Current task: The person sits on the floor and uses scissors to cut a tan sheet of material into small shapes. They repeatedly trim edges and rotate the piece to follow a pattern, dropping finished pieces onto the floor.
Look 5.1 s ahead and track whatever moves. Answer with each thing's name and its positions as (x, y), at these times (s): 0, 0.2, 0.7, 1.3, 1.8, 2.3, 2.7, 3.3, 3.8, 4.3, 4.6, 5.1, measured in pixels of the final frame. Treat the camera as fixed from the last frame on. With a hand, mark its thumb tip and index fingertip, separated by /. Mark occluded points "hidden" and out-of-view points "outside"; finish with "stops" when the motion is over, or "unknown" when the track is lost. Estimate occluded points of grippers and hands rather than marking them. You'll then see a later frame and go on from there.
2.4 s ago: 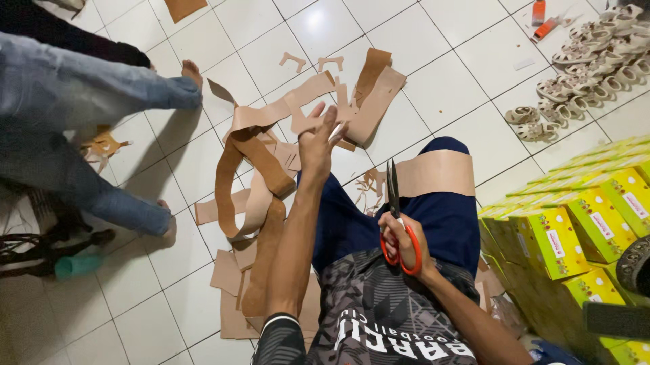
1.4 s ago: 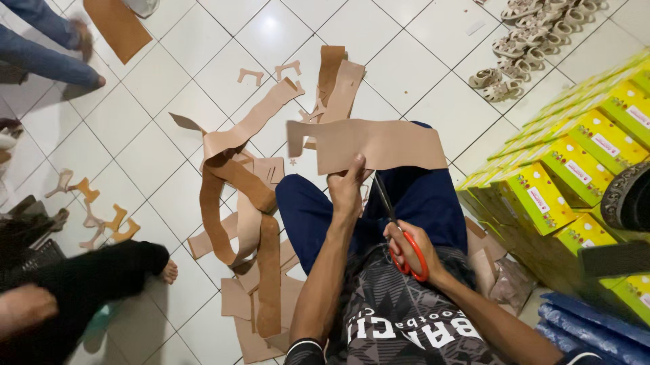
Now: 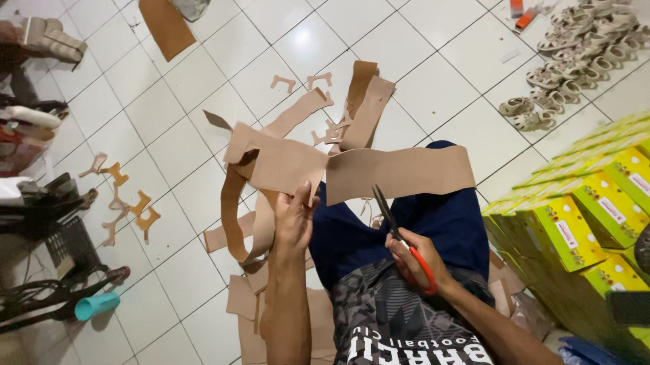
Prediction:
red-handled scissors: (399, 238) (379, 238) (383, 228) (391, 231) (390, 230) (395, 231) (397, 228) (397, 231) (394, 238) stops
wide tan strip of material: (355, 170) (370, 181) (380, 178) (396, 174) (405, 173) (408, 173) stops
left hand: (306, 184)/(303, 179) (320, 194)/(316, 184) (344, 207)/(340, 200) (347, 188)/(340, 175) (354, 193)/(349, 171) (352, 186)/(351, 172) (364, 199)/(364, 189) (364, 205)/(365, 199) (365, 205)/(357, 202) (366, 208)/(361, 190) stops
right hand: (390, 241)/(390, 249) (370, 239)/(366, 246) (376, 223)/(364, 231) (381, 227)/(378, 241) (381, 231)/(374, 234) (383, 236)/(387, 245) (384, 230)/(387, 245) (387, 233)/(380, 242) (384, 242)/(379, 252) (381, 237)/(376, 247) (382, 239)/(380, 248) (383, 237)/(373, 237)

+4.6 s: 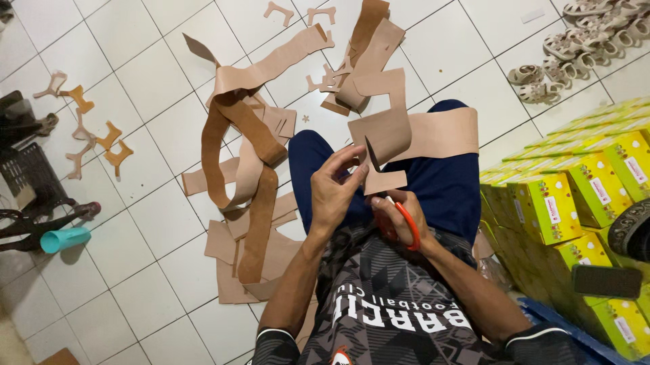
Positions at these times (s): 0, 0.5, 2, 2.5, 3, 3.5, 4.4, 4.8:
red-handled scissors: (386, 196) (386, 195) (371, 199) (368, 200) (365, 200) (366, 201) (389, 183) (380, 195)
wide tan strip of material: (414, 135) (419, 134) (404, 135) (401, 136) (400, 135) (401, 137) (432, 132) (432, 132)
small tan H-shaped cutout: hidden hidden hidden hidden hidden (323, 214) (325, 158) (318, 154)
left hand: (368, 167)/(362, 147) (364, 167)/(360, 148) (343, 175)/(340, 165) (346, 177)/(339, 159) (343, 176)/(339, 155) (303, 185)/(316, 165) (354, 153)/(343, 133) (350, 154)/(338, 130)
right hand: (375, 199)/(372, 207) (377, 197)/(365, 195) (364, 200)/(353, 211) (360, 202)/(354, 215) (360, 203)/(365, 221) (360, 204)/(372, 220) (374, 185)/(377, 170) (372, 198)/(364, 193)

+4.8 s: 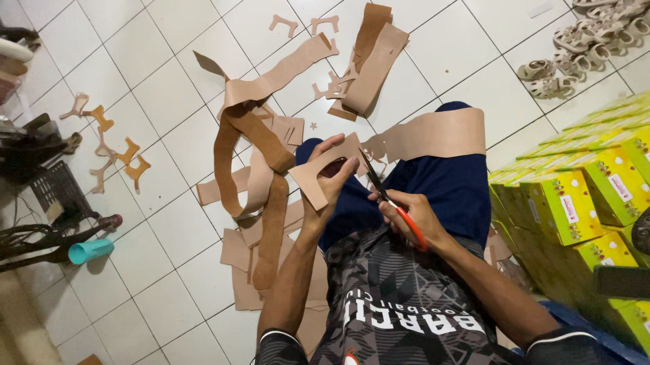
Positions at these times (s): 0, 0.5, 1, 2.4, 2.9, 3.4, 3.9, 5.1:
small tan H-shaped cutout: (323, 162) (326, 164) (345, 182) (333, 166) (333, 135) (349, 127) (363, 141) (372, 162)
left hand: (355, 161)/(343, 137) (356, 161)/(347, 141) (371, 173)/(366, 160) (370, 166)/(364, 150) (363, 165)/(349, 143) (361, 168)/(347, 134) (365, 169)/(360, 149) (374, 170)/(367, 148)
right hand: (379, 203)/(372, 199) (380, 205)/(389, 217) (384, 200)/(381, 208) (379, 193)/(372, 185) (381, 196)/(375, 195) (383, 203)/(382, 202) (381, 199)/(370, 197) (384, 200)/(380, 208)

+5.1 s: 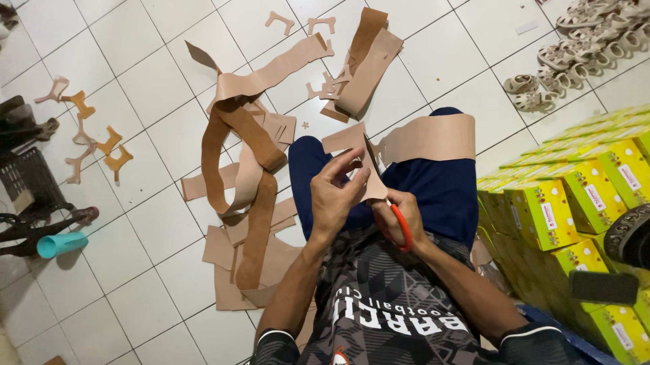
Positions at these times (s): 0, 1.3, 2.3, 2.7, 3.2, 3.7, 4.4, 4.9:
red-handled scissors: (387, 198) (386, 199) (387, 189) (377, 188) (372, 192) (376, 193) (381, 198) (384, 196)
small tan H-shaped cutout: (366, 162) (379, 194) (374, 175) (349, 175) (340, 176) (341, 179) (332, 169) (341, 177)
left hand: (368, 170)/(361, 147) (367, 177)/(363, 161) (351, 172)/(344, 157) (339, 167)/(342, 154) (349, 163)/(343, 146) (350, 169)/(332, 147) (347, 165)/(345, 147) (357, 168)/(358, 157)
right hand: (375, 201)/(370, 209) (370, 197)/(367, 197) (376, 186)/(378, 202) (367, 186)/(365, 203) (364, 189)/(353, 188) (367, 190)/(355, 191) (368, 201)/(368, 207) (375, 197)/(361, 200)

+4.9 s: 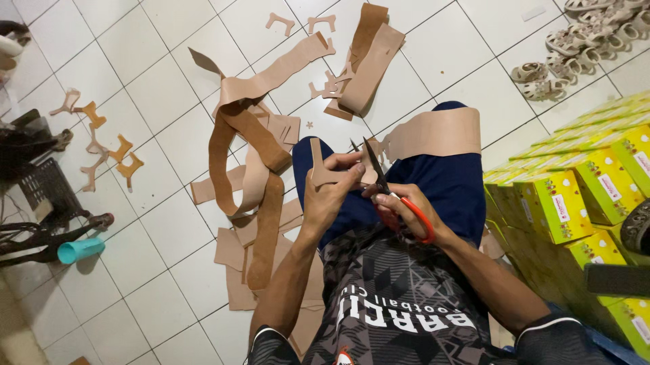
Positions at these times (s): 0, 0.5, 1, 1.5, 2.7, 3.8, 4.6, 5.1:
red-handled scissors: (389, 194) (394, 190) (399, 184) (394, 200) (392, 208) (374, 203) (388, 178) (415, 154)
wide tan strip of material: (433, 134) (433, 134) (433, 134) (433, 134) (389, 110) (394, 143) (424, 138) (454, 137)
small tan H-shaped cutout: (340, 177) (350, 178) (323, 184) (299, 79) (325, 69) stops
rough tan U-shaped cutout: hidden hidden hidden hidden hidden hidden (335, 169) (349, 142)
left hand: (360, 167)/(361, 156) (369, 164)/(370, 154) (346, 162)/(344, 146) (319, 75)/(306, 72) (322, 103)/(325, 91) (346, 167)/(336, 152) (360, 181)/(357, 164) (356, 161)/(360, 161)
right hand: (380, 195)/(366, 199) (385, 190)/(375, 200) (390, 183)/(383, 194) (387, 196)/(382, 209) (386, 205)/(378, 215) (365, 199)/(364, 214) (369, 182)/(368, 173) (397, 155)/(402, 148)

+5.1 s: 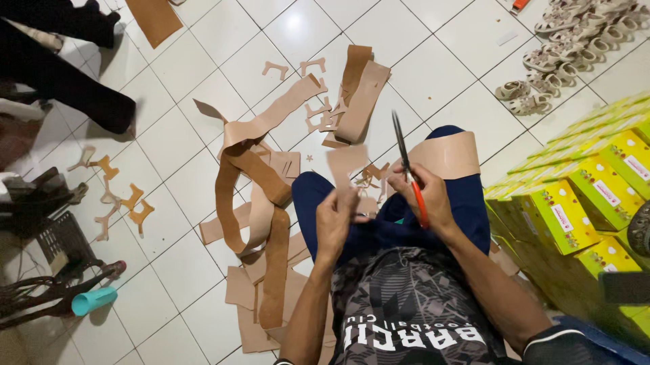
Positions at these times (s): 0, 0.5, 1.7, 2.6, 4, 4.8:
red-handled scissors: (410, 177) (387, 206) (389, 207) (391, 212) (395, 220) (397, 220)
rough tan U-shaped cutout: (345, 172) (321, 154) (353, 142) (358, 156) (368, 175) (371, 177)
left hand: (354, 190)/(358, 189) (347, 166)/(340, 158) (351, 165)/(345, 140) (350, 172)/(350, 158) (364, 188)/(356, 168) (372, 193)/(364, 172)
right hand: (393, 180)/(397, 173) (381, 206)/(374, 211) (380, 209)/(372, 209) (382, 218)/(378, 223) (386, 225)/(378, 229) (385, 222)/(382, 231)

